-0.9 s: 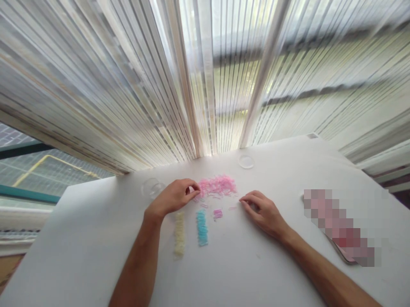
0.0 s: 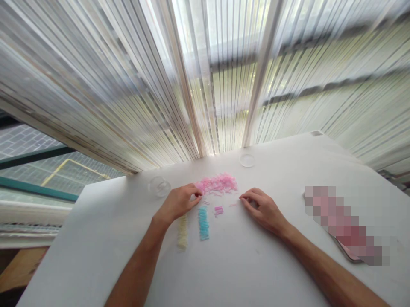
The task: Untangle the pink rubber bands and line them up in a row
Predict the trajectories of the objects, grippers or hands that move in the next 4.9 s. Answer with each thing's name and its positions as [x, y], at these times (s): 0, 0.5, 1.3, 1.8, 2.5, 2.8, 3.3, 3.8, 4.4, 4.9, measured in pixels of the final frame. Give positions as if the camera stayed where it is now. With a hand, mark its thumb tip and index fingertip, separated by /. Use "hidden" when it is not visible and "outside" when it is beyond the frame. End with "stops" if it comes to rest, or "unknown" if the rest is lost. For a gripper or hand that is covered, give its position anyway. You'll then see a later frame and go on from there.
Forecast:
blue rubber band: hidden hidden [205, 197] [197, 215] [204, 243] [204, 244] [205, 243] [205, 243] [205, 243] hidden
left hand: [200, 197]/[202, 198] [204, 194]/[206, 194] [202, 197]/[203, 198] [195, 214]/[197, 214] [201, 250]/[201, 246] [199, 247]/[200, 250] [201, 243]/[200, 238] [203, 224]/[205, 210] [186, 201]/[188, 196] [195, 193]/[192, 188]
right hand: [243, 199]/[240, 201] [244, 199]/[241, 202] [244, 199]/[241, 202] [244, 199]/[241, 202] [243, 200]/[240, 202] [243, 200]/[241, 202] [243, 200]/[240, 202] [243, 200]/[241, 203] [243, 199]/[241, 201] [233, 195]/[228, 177]

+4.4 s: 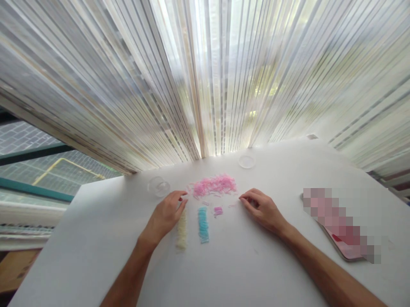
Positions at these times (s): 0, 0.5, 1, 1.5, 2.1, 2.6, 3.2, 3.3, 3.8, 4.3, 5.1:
light pink rubber bands: hidden hidden hidden hidden hidden hidden hidden hidden hidden [214, 177] [231, 205]
left hand: [186, 202]/[188, 196] [195, 193]/[192, 189] [203, 191]/[200, 186] [203, 200]/[199, 198] [209, 199]/[207, 178] [207, 184]/[208, 182] [200, 173]/[202, 172] [204, 174]/[204, 172] [209, 177]/[210, 179] [213, 177]/[214, 178] [198, 177]/[197, 174]
right hand: [243, 199]/[240, 202] [232, 196]/[228, 178] [224, 187]/[217, 174] [232, 192]/[227, 178] [236, 192]/[237, 185] [234, 179]/[232, 182] [221, 180]/[219, 180] [221, 178]/[219, 180] [224, 180]/[222, 180] [217, 178]/[216, 180] [239, 211]/[237, 210]

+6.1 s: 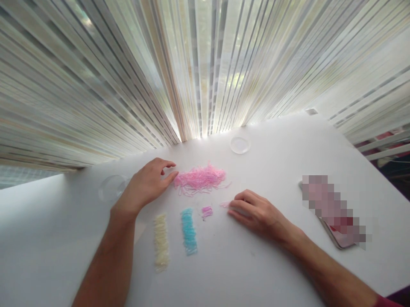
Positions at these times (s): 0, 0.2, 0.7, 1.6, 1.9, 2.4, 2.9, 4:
left hand: [176, 172]/[174, 167] [176, 172]/[173, 168] [176, 172]/[173, 167] [180, 177]/[179, 173] stops
right hand: [233, 211]/[230, 210] [232, 210]/[231, 210] [232, 209]/[229, 210] [233, 199]/[228, 196] [232, 199]/[227, 199] [230, 198]/[225, 199] [235, 210]/[230, 210] [228, 209]/[226, 208]

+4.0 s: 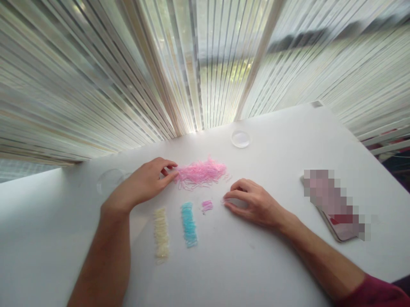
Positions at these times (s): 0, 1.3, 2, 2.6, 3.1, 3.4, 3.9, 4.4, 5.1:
purple-pink rubber band: hidden hidden hidden hidden hidden hidden [189, 166] [205, 188] [208, 207]
left hand: [179, 172]/[176, 168] [181, 171]/[181, 173] [184, 171]/[181, 173] [185, 170]/[184, 169] [191, 165]/[189, 166] [189, 164]/[188, 165] [189, 164]/[188, 165] [202, 191]/[203, 190] [206, 210]/[206, 207]
right hand: [228, 202]/[226, 201] [230, 194]/[226, 196] [231, 193]/[227, 195] [229, 171]/[226, 171] [232, 158]/[231, 159] stops

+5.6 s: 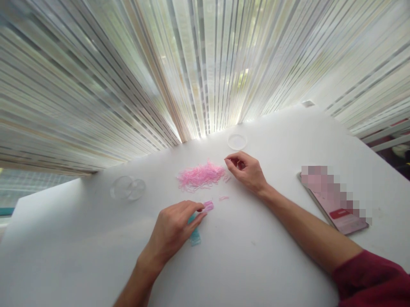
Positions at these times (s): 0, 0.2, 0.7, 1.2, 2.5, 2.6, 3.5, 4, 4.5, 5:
purple-pink rubber band: hidden hidden hidden [200, 168] [215, 215] [215, 215] [210, 210] stops
left hand: [204, 214]/[205, 212] [200, 227]/[203, 227] [175, 227]/[177, 226] [174, 228]/[175, 227] [209, 220]/[213, 214] [208, 220]/[212, 215] [184, 217]/[185, 213] [184, 217]/[184, 213] [193, 217]/[197, 214] [211, 221]/[213, 218]
right hand: [227, 161]/[226, 163] [224, 163]/[223, 165] [200, 167]/[194, 168] [201, 168]/[199, 169] [222, 213]/[219, 214] [222, 214]/[218, 214] [214, 208]/[212, 211] [215, 208]/[212, 212] [222, 207]/[216, 205] [225, 215]/[219, 215]

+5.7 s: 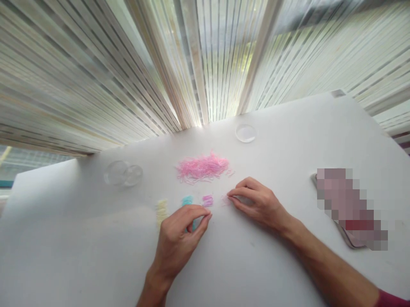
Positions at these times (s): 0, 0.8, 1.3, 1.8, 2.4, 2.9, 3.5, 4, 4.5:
left hand: [206, 217]/[210, 215] [220, 205]/[221, 205] [222, 203]/[218, 201] [223, 205]/[223, 205] [223, 205]/[222, 201] [219, 200]/[219, 199] [217, 196]/[218, 196] [218, 197]/[220, 197] [222, 198]/[223, 198]
right hand: [234, 196]/[228, 197] [234, 199]/[228, 199] [235, 205]/[231, 198] [236, 203]/[232, 200] [237, 202]/[232, 199] [233, 196]/[229, 198] stops

